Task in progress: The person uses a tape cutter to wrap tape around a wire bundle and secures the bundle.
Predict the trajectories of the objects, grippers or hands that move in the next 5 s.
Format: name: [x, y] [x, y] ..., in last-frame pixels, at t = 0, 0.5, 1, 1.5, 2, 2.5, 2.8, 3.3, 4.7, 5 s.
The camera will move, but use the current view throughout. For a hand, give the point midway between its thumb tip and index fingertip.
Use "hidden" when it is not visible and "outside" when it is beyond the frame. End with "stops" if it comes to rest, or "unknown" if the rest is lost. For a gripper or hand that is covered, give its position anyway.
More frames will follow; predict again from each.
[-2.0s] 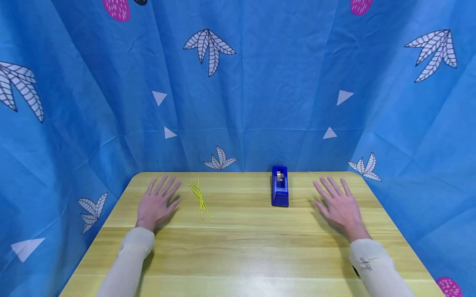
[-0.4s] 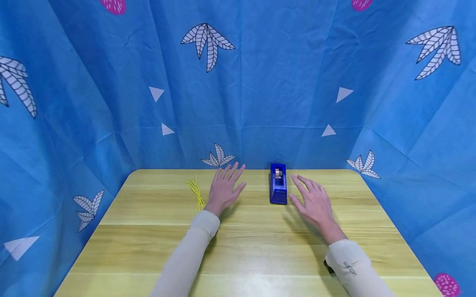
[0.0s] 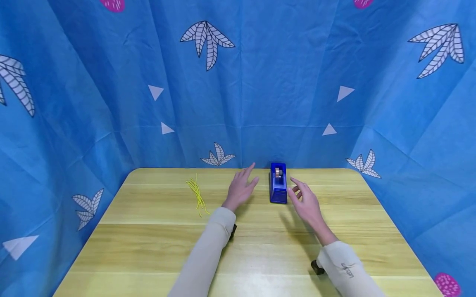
left hand: [258, 169] [270, 173] [273, 174] stops
right hand: [289, 183] [284, 186] [282, 185] [279, 186] stops

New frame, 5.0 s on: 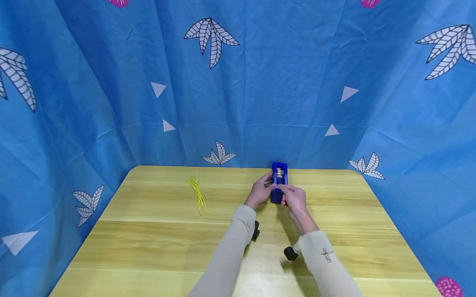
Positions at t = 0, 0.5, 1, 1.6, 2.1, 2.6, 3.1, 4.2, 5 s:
clear tape strip: [280, 181] [280, 182] [280, 183] [280, 185] [280, 187] [280, 189] [279, 193] [280, 201] [280, 205]
right hand: [280, 185] [280, 187] [280, 190] [279, 193] [279, 196] [279, 200] [278, 205] [278, 217] [279, 226]

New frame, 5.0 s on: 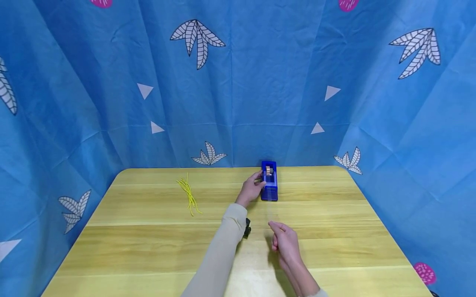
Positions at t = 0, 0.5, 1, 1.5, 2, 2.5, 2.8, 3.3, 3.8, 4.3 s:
clear tape strip: [269, 201] [270, 204] [270, 207] [271, 209] [271, 212] stops
right hand: [269, 222] [270, 224] [270, 229] [270, 235] [270, 239] stops

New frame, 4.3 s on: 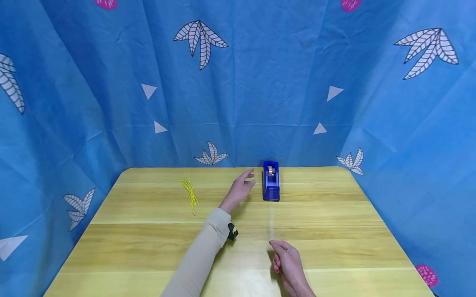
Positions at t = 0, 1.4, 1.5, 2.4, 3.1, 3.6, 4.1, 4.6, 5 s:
left hand: [256, 174] [195, 176] [194, 177] [186, 189] [191, 193] [184, 198] stops

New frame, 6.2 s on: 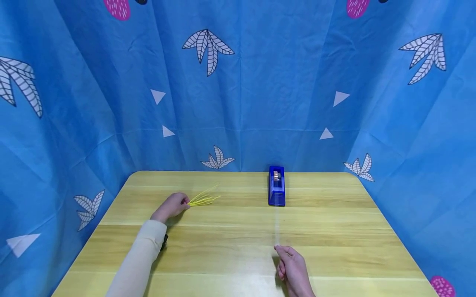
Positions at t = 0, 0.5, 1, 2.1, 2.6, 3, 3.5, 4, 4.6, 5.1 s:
yellow wire bundle: [196, 202] [196, 203] [197, 203] [196, 204] [196, 204] [197, 204] [202, 204] [203, 204] [203, 206] [206, 206]

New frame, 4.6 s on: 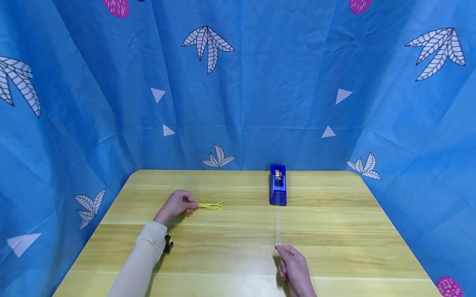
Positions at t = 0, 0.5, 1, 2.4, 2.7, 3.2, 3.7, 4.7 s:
yellow wire bundle: [204, 205] [207, 205] [211, 202] [220, 198] [223, 199] [227, 202] [234, 206] [251, 217]
left hand: [198, 205] [201, 203] [205, 200] [213, 198] [215, 199] [220, 201] [227, 205] [243, 213]

